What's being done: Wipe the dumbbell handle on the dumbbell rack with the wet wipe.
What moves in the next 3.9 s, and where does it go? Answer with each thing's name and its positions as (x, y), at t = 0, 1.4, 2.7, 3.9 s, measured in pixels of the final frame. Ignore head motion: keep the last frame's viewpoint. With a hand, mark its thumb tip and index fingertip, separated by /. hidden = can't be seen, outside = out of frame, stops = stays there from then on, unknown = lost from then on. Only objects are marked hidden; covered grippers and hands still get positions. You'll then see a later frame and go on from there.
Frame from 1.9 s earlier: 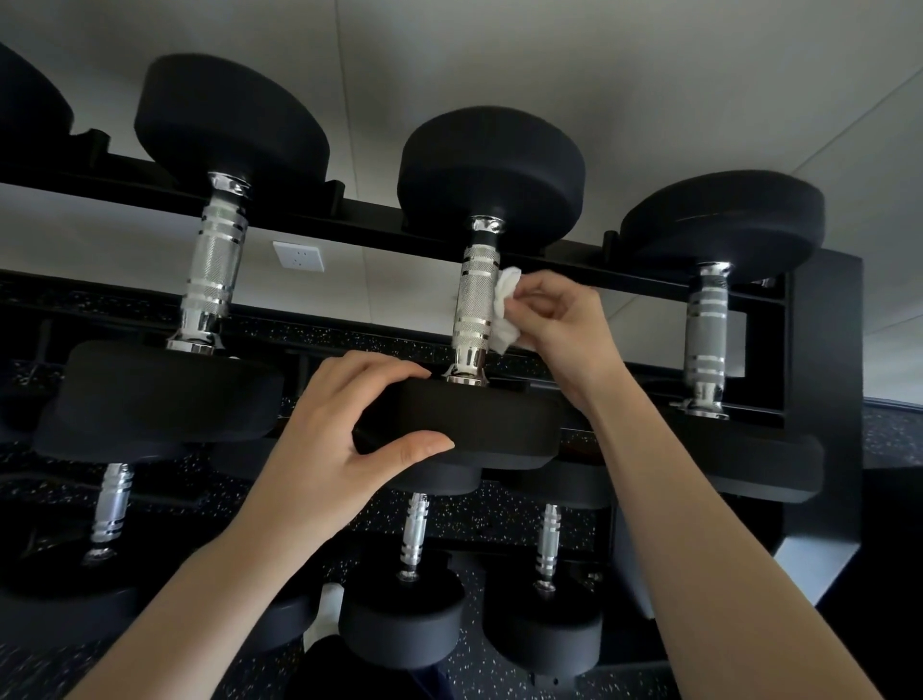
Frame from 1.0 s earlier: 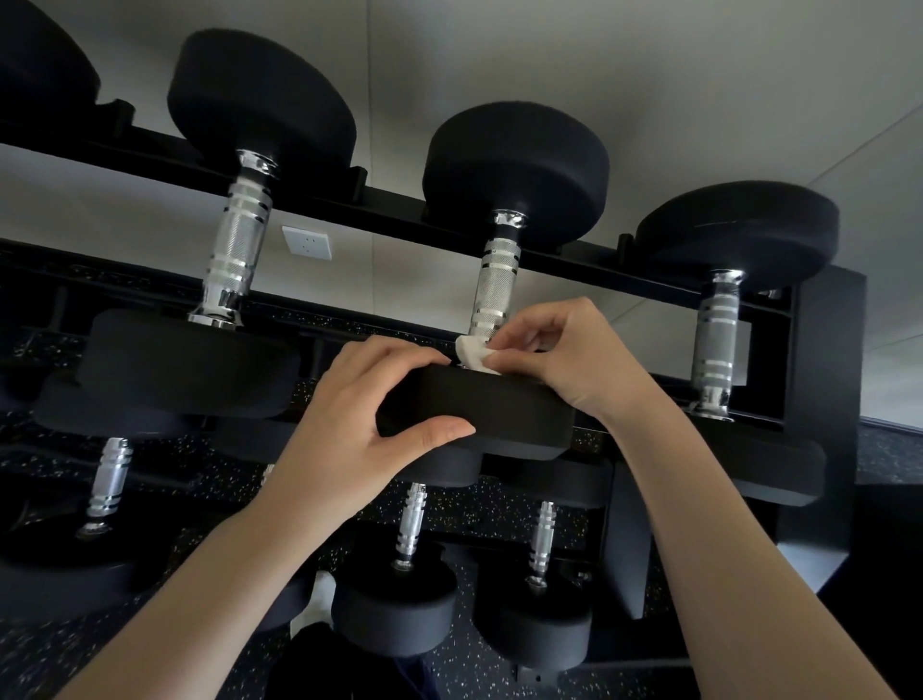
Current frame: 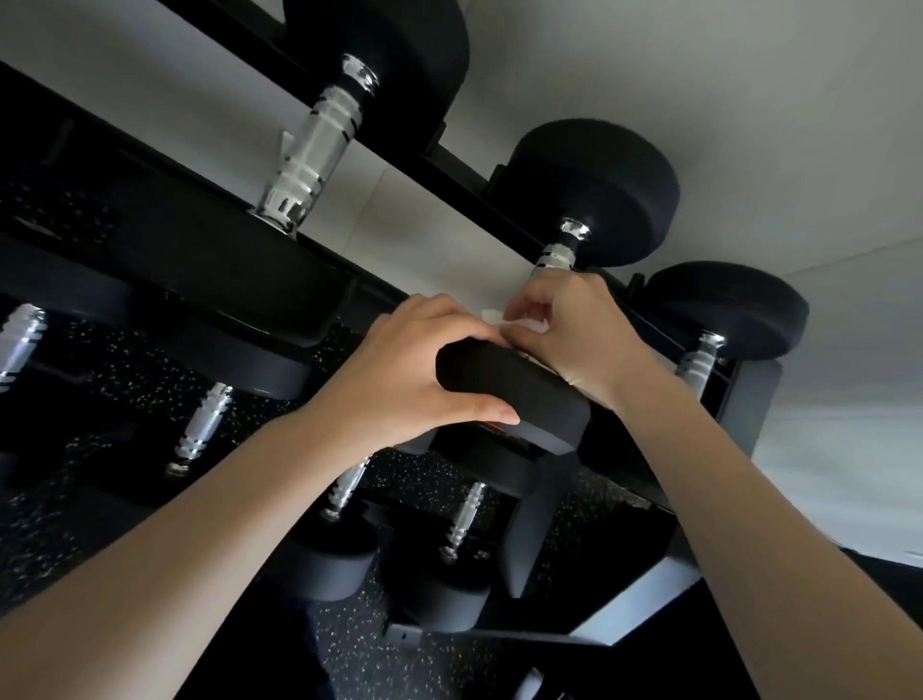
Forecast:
white wet wipe: (495, 318) (552, 234) (800, 431) (698, 387)
left hand: (524, 412)/(512, 347) (510, 403)/(508, 344) (705, 471)/(694, 414) (729, 520)/(683, 447)
right hand: (503, 322)/(507, 319) (548, 234)/(555, 225) (812, 431)/(813, 423) (700, 387)/(708, 384)

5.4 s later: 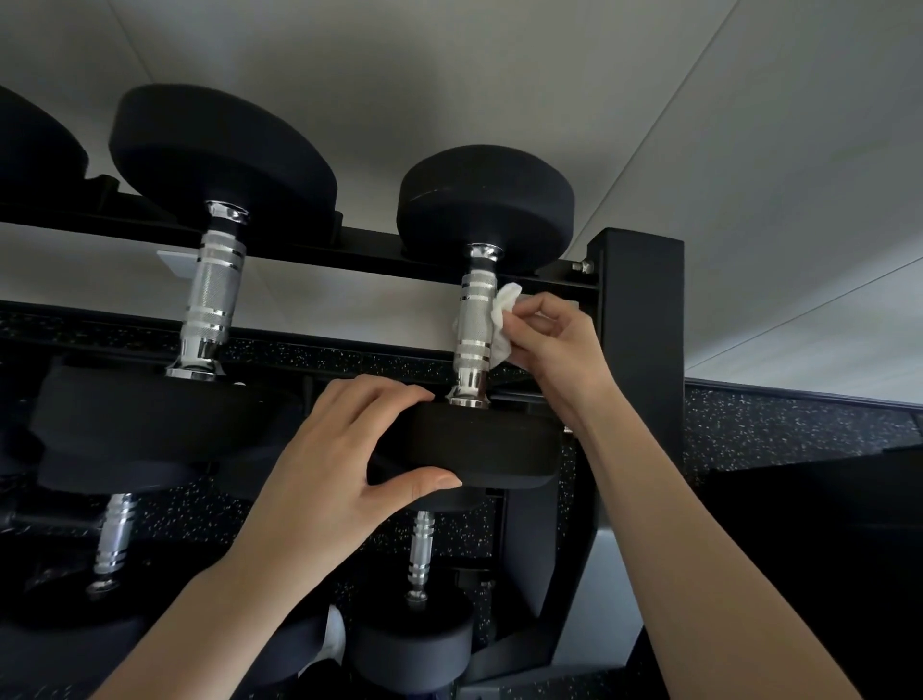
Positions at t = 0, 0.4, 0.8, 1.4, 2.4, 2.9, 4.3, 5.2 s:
white wet wipe: (502, 320) (503, 300) (495, 379) (448, 378) (452, 277) (465, 350) (458, 368) (625, 562)
left hand: (461, 472)/(438, 398) (460, 474)/(441, 396) (459, 475)/(438, 399) (451, 479)/(438, 399) (435, 477)/(432, 394) (425, 476)/(433, 392) (431, 473)/(430, 391) (400, 671)/(365, 556)
right hand: (497, 318)/(503, 317) (496, 303)/(502, 297) (493, 390)/(501, 383) (450, 378)/(454, 370) (451, 266)/(458, 263) (440, 359)/(442, 351) (459, 358)/(449, 355) (632, 564)/(632, 546)

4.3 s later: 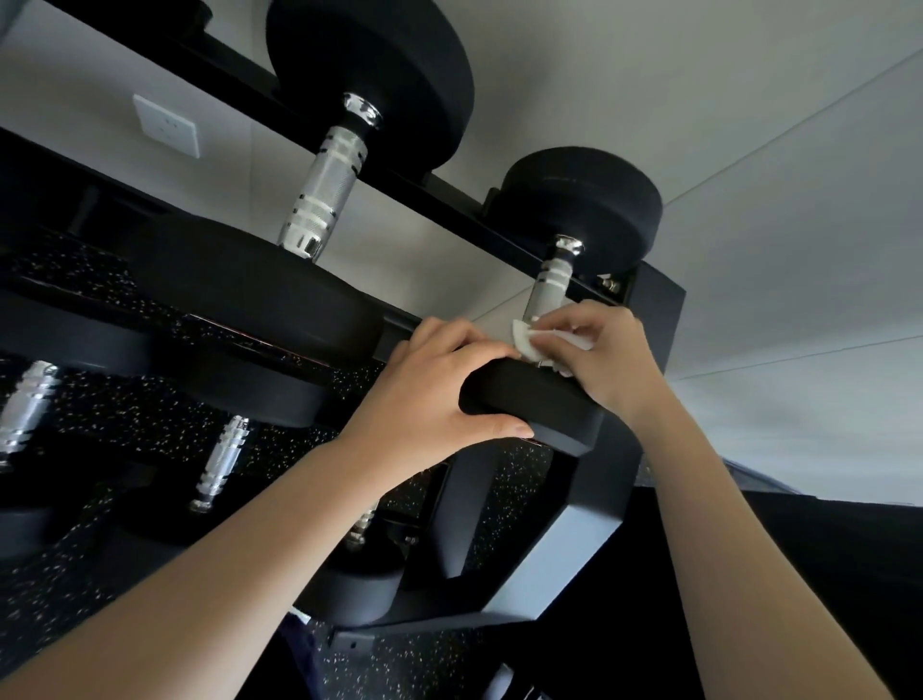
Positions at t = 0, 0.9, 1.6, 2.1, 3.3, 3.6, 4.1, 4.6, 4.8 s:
white wet wipe: (531, 341) (628, 530) (408, 549) (387, 471) (390, 468) (380, 509) (377, 515) (384, 490) (392, 465)
left hand: (534, 425)/(523, 354) (435, 589)/(400, 486) (341, 613)/(335, 543) (333, 613)/(327, 549) (336, 614)/(331, 552) stops
right hand: (534, 332)/(528, 327) (634, 532)/(637, 519) (414, 546)/(412, 539) (394, 476)/(394, 467) (393, 469)/(394, 468) (381, 504)/(383, 503) (377, 515)/(380, 509) (376, 495)/(373, 484) (385, 473)/(383, 462)

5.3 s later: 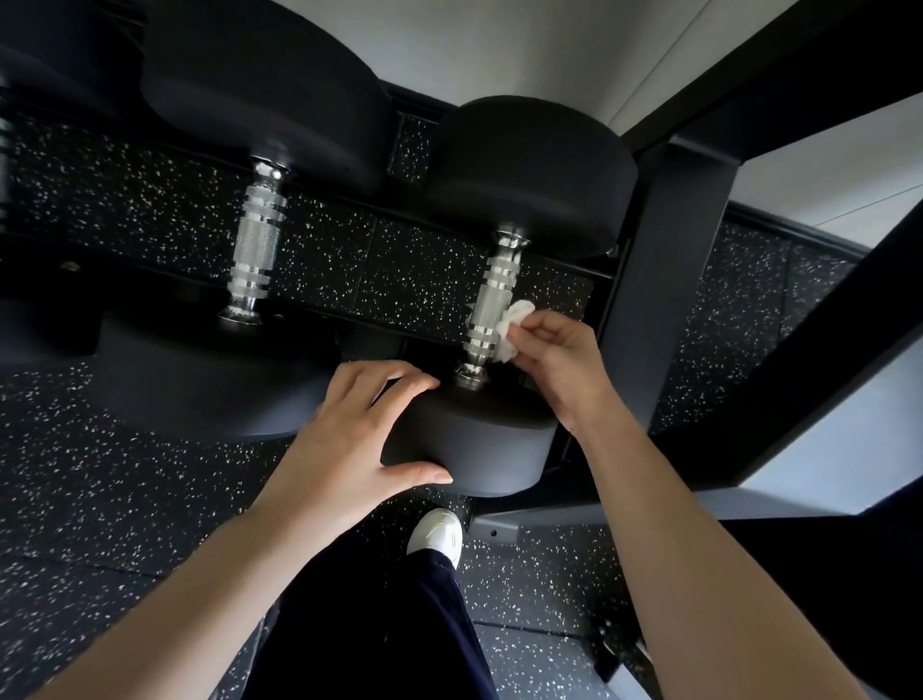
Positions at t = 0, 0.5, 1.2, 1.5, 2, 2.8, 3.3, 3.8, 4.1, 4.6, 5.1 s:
white wet wipe: (512, 328) (499, 361) (485, 247) (479, 266) (462, 346) (359, 290) (270, 181) (234, 274) (236, 305) (287, 194) (268, 311)
left hand: (449, 474)/(438, 384) (448, 474)/(436, 382) (445, 475)/(432, 377) (447, 475)/(431, 378) (448, 470)/(433, 373) (266, 437)/(224, 324) (174, 415)/(139, 310) (164, 412)/(145, 312) (156, 409)/(142, 311) (157, 406)/(143, 308) (129, 404)/(145, 310)
right hand: (505, 335)/(513, 330) (497, 368)/(507, 366) (497, 249)/(496, 230) (482, 270)/(487, 247) (458, 338)/(458, 337) (358, 285)/(347, 276) (279, 180)/(275, 167) (239, 274)/(234, 262) (247, 307)/(233, 297) (292, 197)/(286, 182) (262, 316)/(265, 305)

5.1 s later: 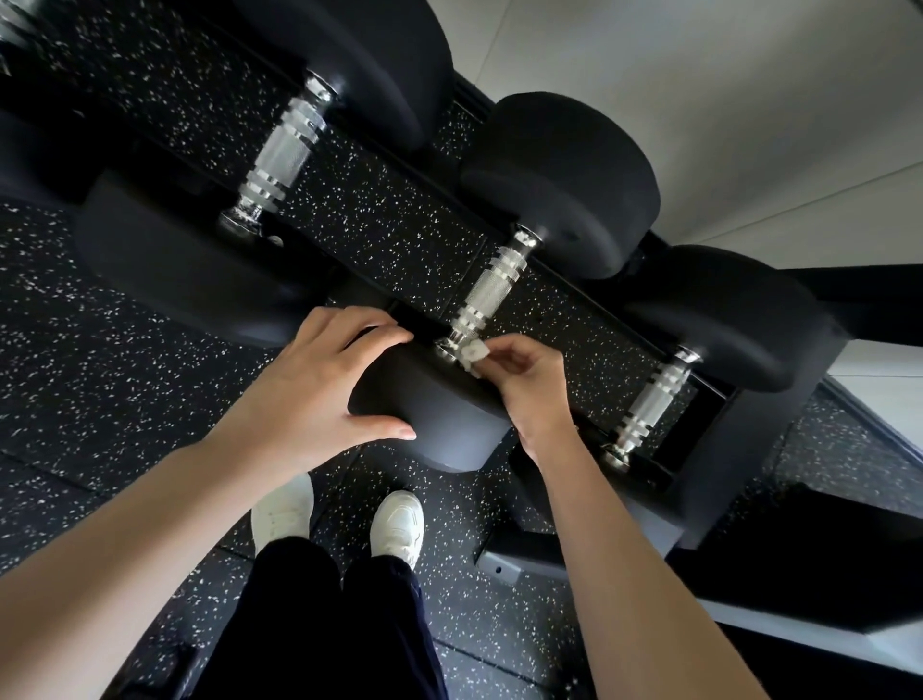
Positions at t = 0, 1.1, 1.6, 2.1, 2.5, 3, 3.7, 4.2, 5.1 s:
white wet wipe: (475, 354) (511, 289) (516, 269) (504, 307) (478, 350) (509, 265) (443, 311) (482, 254) (484, 276)
right hand: (468, 356)/(474, 347) (505, 302)/(518, 297) (520, 267)/(512, 260) (497, 316)/(513, 319) (473, 355)/(483, 349) (518, 258)/(515, 252) (433, 296)/(436, 302) (493, 241)/(488, 246) (490, 278)/(491, 264)

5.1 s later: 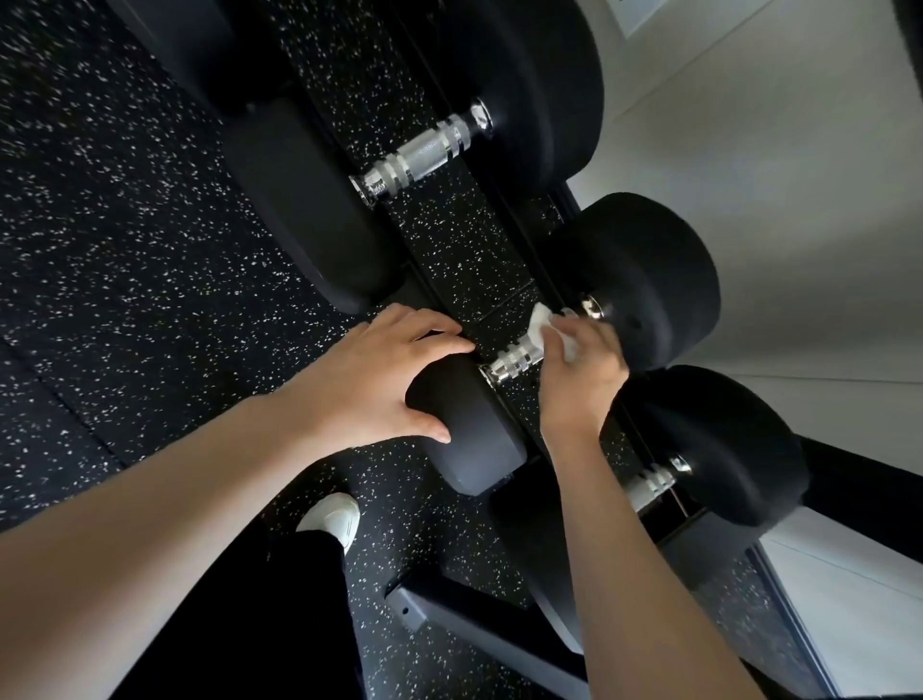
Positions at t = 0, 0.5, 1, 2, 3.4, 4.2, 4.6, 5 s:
white wet wipe: (545, 326) (512, 229) (473, 123) (386, 173) (412, 201) (401, 200) (400, 204) (408, 177)
left hand: (453, 436)/(474, 341) (392, 241)/(395, 180) (316, 211)/(337, 140) (307, 193)/(333, 139) stops
right hand: (551, 330)/(556, 319) (518, 234)/(520, 222) (482, 131)/(492, 126) (383, 186)/(389, 160) (407, 205)/(420, 190) (394, 207)/(414, 198) (391, 214)/(409, 200) (415, 184)/(416, 166)

